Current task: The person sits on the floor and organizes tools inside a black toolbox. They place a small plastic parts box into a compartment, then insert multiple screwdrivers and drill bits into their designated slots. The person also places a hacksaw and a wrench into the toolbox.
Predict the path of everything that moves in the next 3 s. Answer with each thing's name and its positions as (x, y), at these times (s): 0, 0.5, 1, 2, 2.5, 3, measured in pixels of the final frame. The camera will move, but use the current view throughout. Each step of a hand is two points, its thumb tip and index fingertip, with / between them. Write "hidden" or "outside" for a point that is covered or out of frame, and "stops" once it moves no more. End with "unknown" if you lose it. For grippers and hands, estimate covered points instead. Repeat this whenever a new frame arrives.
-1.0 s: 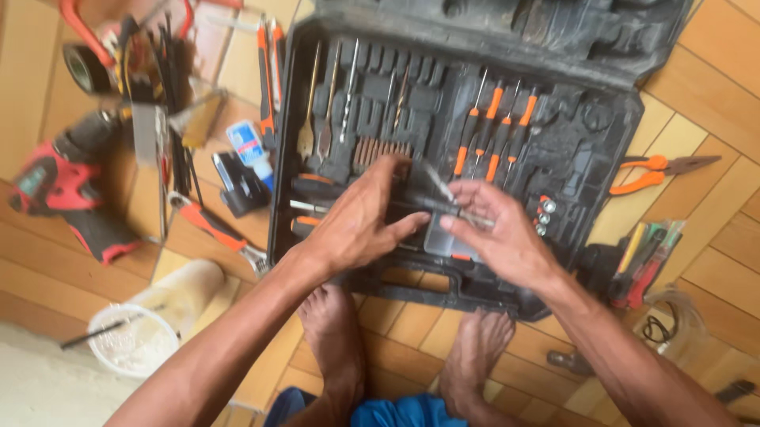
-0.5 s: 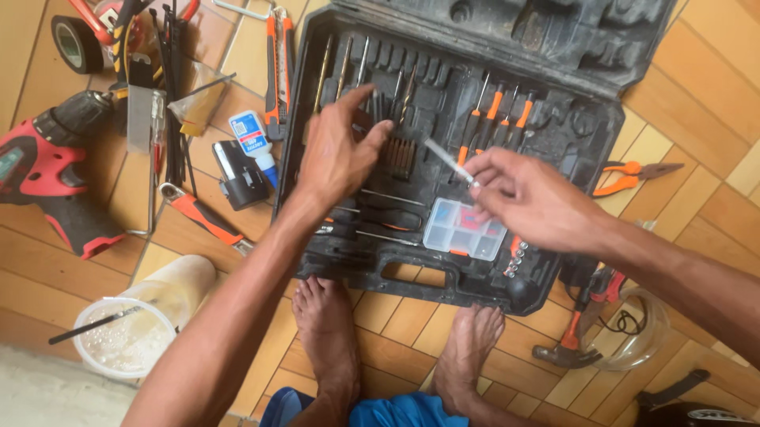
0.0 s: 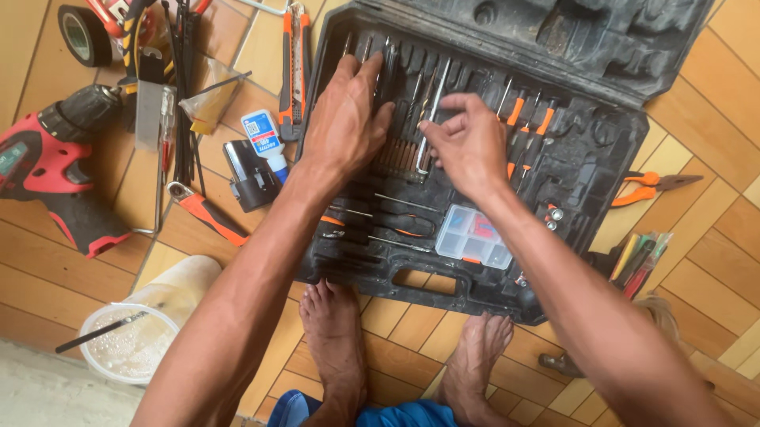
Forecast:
silver L-shaped hex key: (262, 6) (262, 6) (262, 6) (391, 41) (467, 61) (437, 65)
small red-orange screwdriver: hidden hidden hidden hidden (408, 120) (333, 231)
left hand: (386, 107)/(372, 52) (386, 122)/(369, 67) (236, 81)/(215, 82) unknown
right hand: (426, 127)/(443, 108) (423, 126)/(440, 107) (423, 134)/(443, 104) (376, 174)/(373, 155) (425, 130)/(413, 103) (423, 126)/(421, 100)

